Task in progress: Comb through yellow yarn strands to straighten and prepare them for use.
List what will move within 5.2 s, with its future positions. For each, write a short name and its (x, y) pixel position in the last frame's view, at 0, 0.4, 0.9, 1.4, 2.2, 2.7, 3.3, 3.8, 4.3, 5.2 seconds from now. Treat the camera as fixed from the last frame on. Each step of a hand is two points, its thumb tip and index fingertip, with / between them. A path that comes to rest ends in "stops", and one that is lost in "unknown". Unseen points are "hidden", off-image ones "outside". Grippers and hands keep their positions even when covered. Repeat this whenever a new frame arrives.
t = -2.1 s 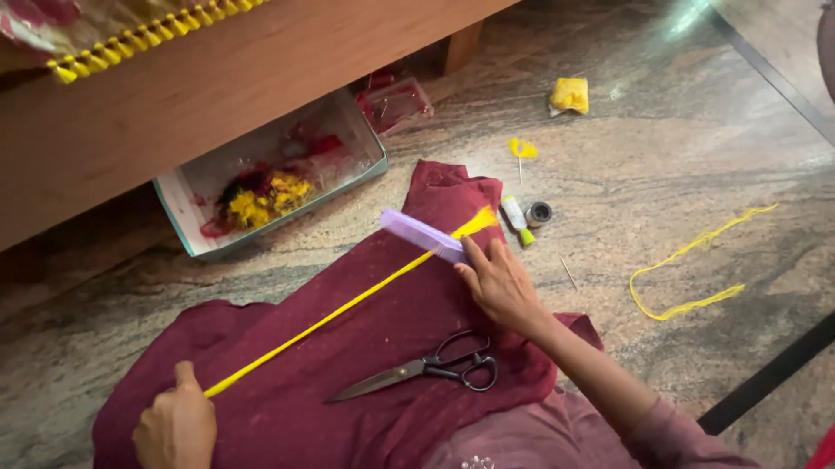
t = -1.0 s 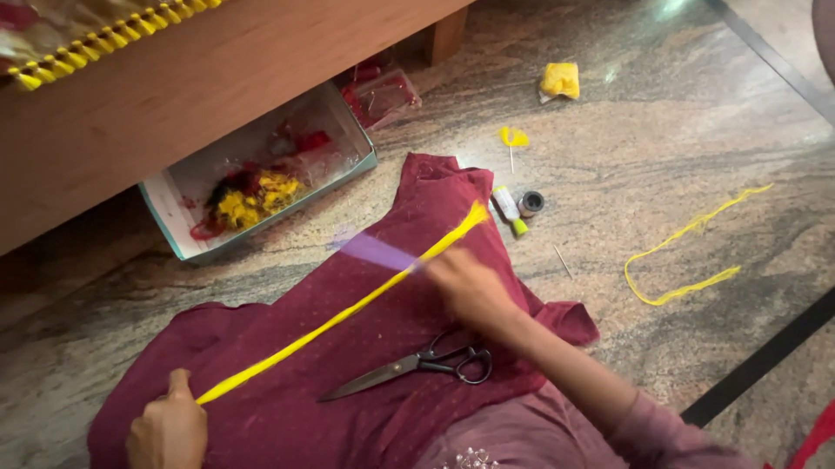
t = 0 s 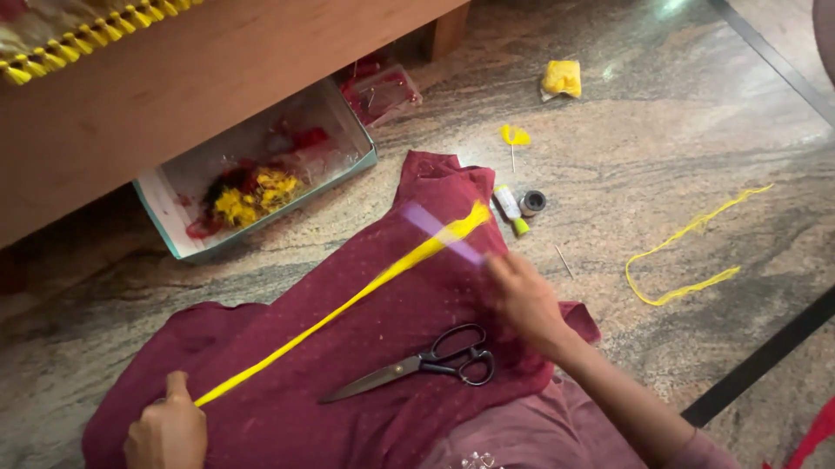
purple comb: (450, 237) (470, 249) (501, 234) (516, 227) (520, 224) (518, 229) (500, 219) (496, 231) (498, 231) (508, 184)
yellow yarn bundle: (342, 309) (344, 299) (342, 307) (344, 304) (342, 305) (342, 299) (326, 306) stops
left hand: (188, 402)/(180, 376) (190, 402)/(182, 372) (184, 402)/(182, 373) (181, 403)/(179, 374) (179, 403)/(177, 379) (183, 406)/(178, 376) (165, 414)/(160, 387) (166, 412)/(158, 384) (163, 413)/(160, 386) (160, 410)/(160, 392)
right hand: (498, 273)/(497, 254) (520, 272)/(514, 261) (531, 273)/(529, 264) (530, 272)/(526, 267) (523, 274)/(520, 268) (529, 268)/(527, 262) (525, 258)/(525, 246) (526, 269)/(527, 249) (518, 269)/(519, 256) (508, 238)/(503, 227)

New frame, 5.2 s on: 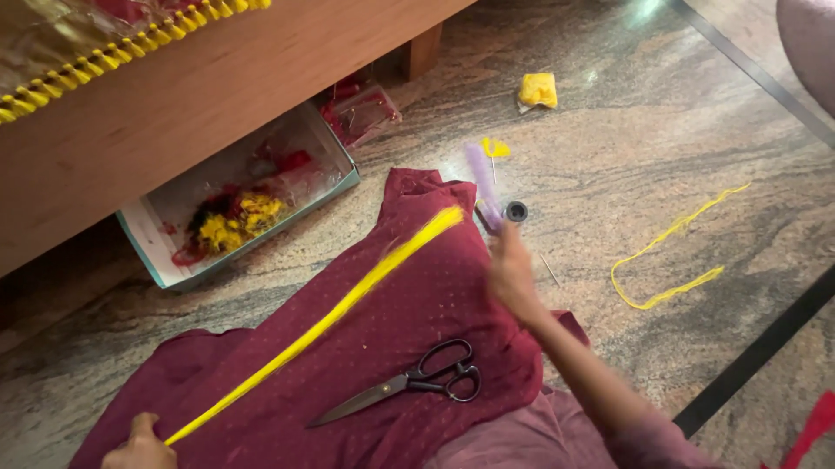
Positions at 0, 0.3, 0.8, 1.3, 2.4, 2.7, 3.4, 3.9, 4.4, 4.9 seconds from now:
purple comb: (485, 191) (350, 289) (414, 222) (439, 189) (366, 272) (417, 230) (500, 208) (414, 353) stops
yellow yarn bundle: (318, 328) (321, 329) (324, 328) (311, 329) (313, 328) (313, 324) (315, 331) (275, 356) (238, 364) (228, 376)
left hand: (155, 441)/(154, 422) (157, 445)/(156, 423) (151, 442)/(153, 426) (140, 449)/(137, 427) (133, 452)/(136, 430) (137, 449)/(139, 429) (126, 463)/(131, 437) (53, 441)/(63, 422) (7, 435)/(21, 410) outside/(28, 458)
right hand: (490, 244)/(485, 233) (412, 301)/(382, 280) (464, 251)/(457, 235) (467, 246)/(461, 236) (448, 278)/(432, 263) (465, 260)/(456, 248) (516, 239)/(513, 235) (418, 303)/(418, 297) (283, 355)/(287, 356) (404, 264)/(403, 270)

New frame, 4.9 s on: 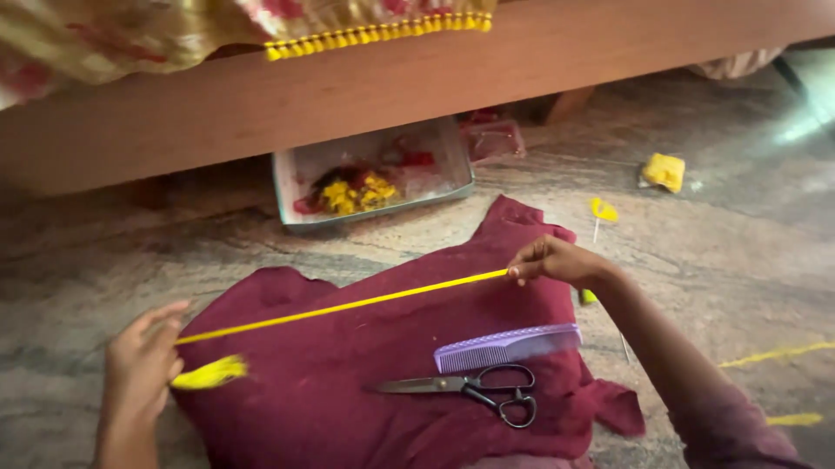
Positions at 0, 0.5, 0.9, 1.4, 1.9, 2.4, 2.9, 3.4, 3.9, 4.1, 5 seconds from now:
purple comb: (508, 347) (508, 347) (500, 333) (465, 263) (561, 222) (452, 279) (544, 229) (568, 244) (510, 333) stops
yellow yarn bundle: (342, 307) (355, 317) (391, 302) (394, 306) (393, 305) (391, 303) (386, 295) (387, 299) (358, 306) (346, 337) (266, 325)
left hand: (175, 322)/(184, 309) (166, 353)/(172, 342) (229, 335)/(231, 323) (236, 338)/(238, 328) (237, 341)/(239, 330) (233, 338)/(234, 324) (235, 340)/(236, 326) (224, 334)/(231, 324) (182, 331)/(184, 317) (162, 348)/(163, 332) (144, 292)/(156, 271)
right hand: (513, 271)/(508, 277) (546, 264)/(542, 267) (537, 348)/(527, 309) (510, 297)/(502, 281) (570, 261)/(574, 265) (509, 306)/(502, 293) (568, 278)/(567, 263) (598, 280)/(589, 282) (435, 302)/(417, 288) (392, 324)/(383, 314) (283, 337)/(280, 342)

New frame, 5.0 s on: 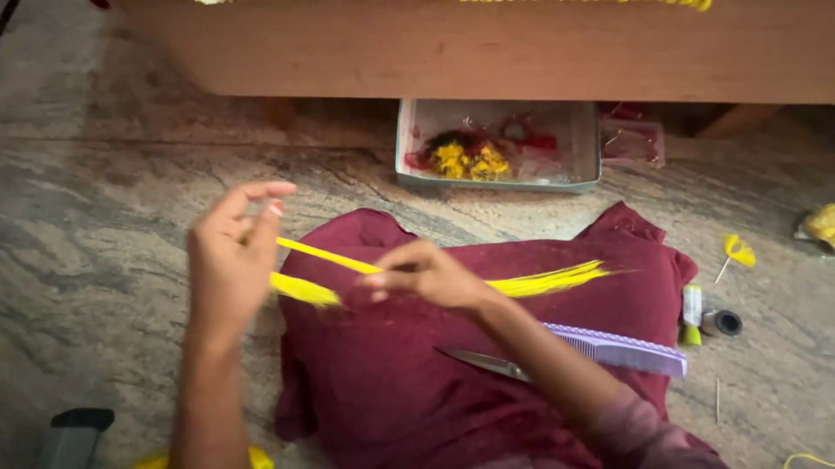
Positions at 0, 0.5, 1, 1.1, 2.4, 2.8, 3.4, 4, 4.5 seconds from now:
yellow yarn bundle: (365, 268) (380, 268) (388, 281) (394, 280) (429, 290) (425, 295) (398, 292) stops
metal needle: (718, 400) hidden hidden hidden hidden (709, 377) (708, 311) (583, 263) (596, 279)
left hand: (275, 209)/(288, 192) (216, 239)/(220, 233) (205, 277)/(209, 264) (213, 281)/(215, 271) (589, 307)/(587, 300) (579, 295)/(580, 297) (558, 283)/(560, 287) (554, 268)/(559, 271) (555, 270)/(560, 269)
right hand: (375, 284)/(369, 288) (569, 281)/(559, 282) (588, 282)/(579, 283) (587, 282)/(579, 283) (639, 303)/(632, 289) (699, 387)/(713, 392) (713, 325)/(724, 317) (591, 275)/(589, 271) (588, 280)/(600, 286)

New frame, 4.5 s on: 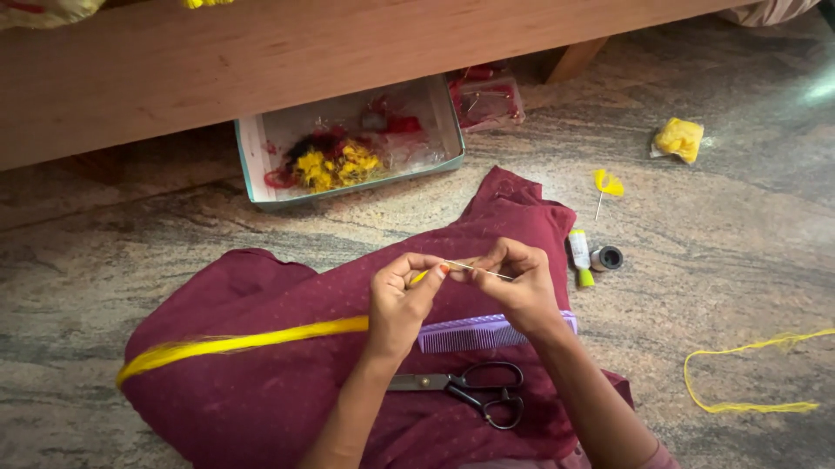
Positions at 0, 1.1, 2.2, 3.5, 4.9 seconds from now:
metal needle: (478, 270) (442, 269) hidden (433, 293) (429, 262)
left hand: (440, 269)/(446, 266) (419, 258)/(427, 259) (381, 248)/(419, 264) (423, 258)/(424, 264) (393, 245)/(382, 224)
right hand: (475, 270)/(486, 274) (450, 278)/(452, 280) (436, 266)/(434, 260) (436, 267)/(426, 250) (446, 275)/(436, 278)

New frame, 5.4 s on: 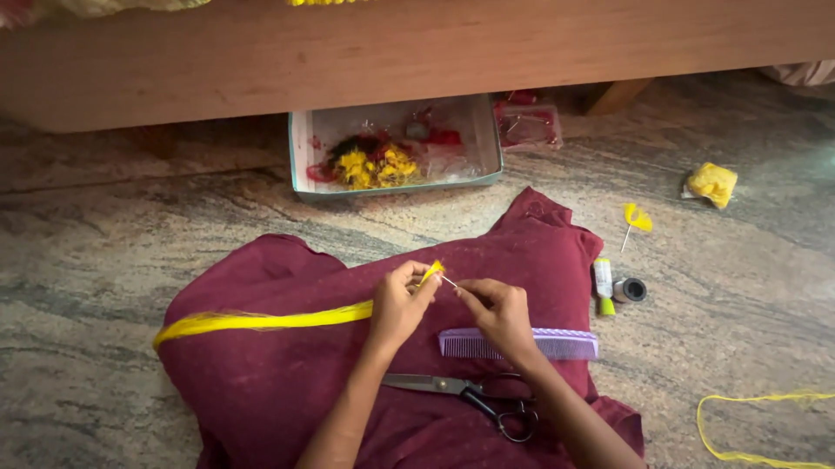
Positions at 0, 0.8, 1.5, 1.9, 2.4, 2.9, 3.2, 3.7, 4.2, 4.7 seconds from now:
purple comb: (518, 344) (518, 344) (518, 344) (518, 344) (518, 344) (518, 344) (518, 344) (525, 325) (622, 251) (570, 243)
yellow yarn bundle: (307, 319) (337, 283) (472, 94) (528, 70) (541, 106) (536, 188) (555, 226) (675, 121) (531, 289) (484, 303)
metal needle: (451, 283) (457, 262) (529, 64) outside outside (565, 120) (607, 114) outside (513, 220) (406, 315)
left hand: (437, 275)/(438, 276) (396, 327)/(405, 331) (348, 273)/(360, 272) (469, 222)/(477, 223) (502, 229)/(511, 221) (500, 148)/(479, 92) (574, 146)/(582, 126) (755, 34)/(777, 25) (463, 324)/(472, 323) (404, 321)/(405, 311)
right hand: (461, 292)/(459, 283) (475, 273)/(471, 265) (568, 81)/(560, 71) outside outside (606, 106)/(598, 115) (624, 152)/(631, 140) (546, 368)/(554, 340) (604, 304)/(603, 296) (581, 282)/(585, 279)

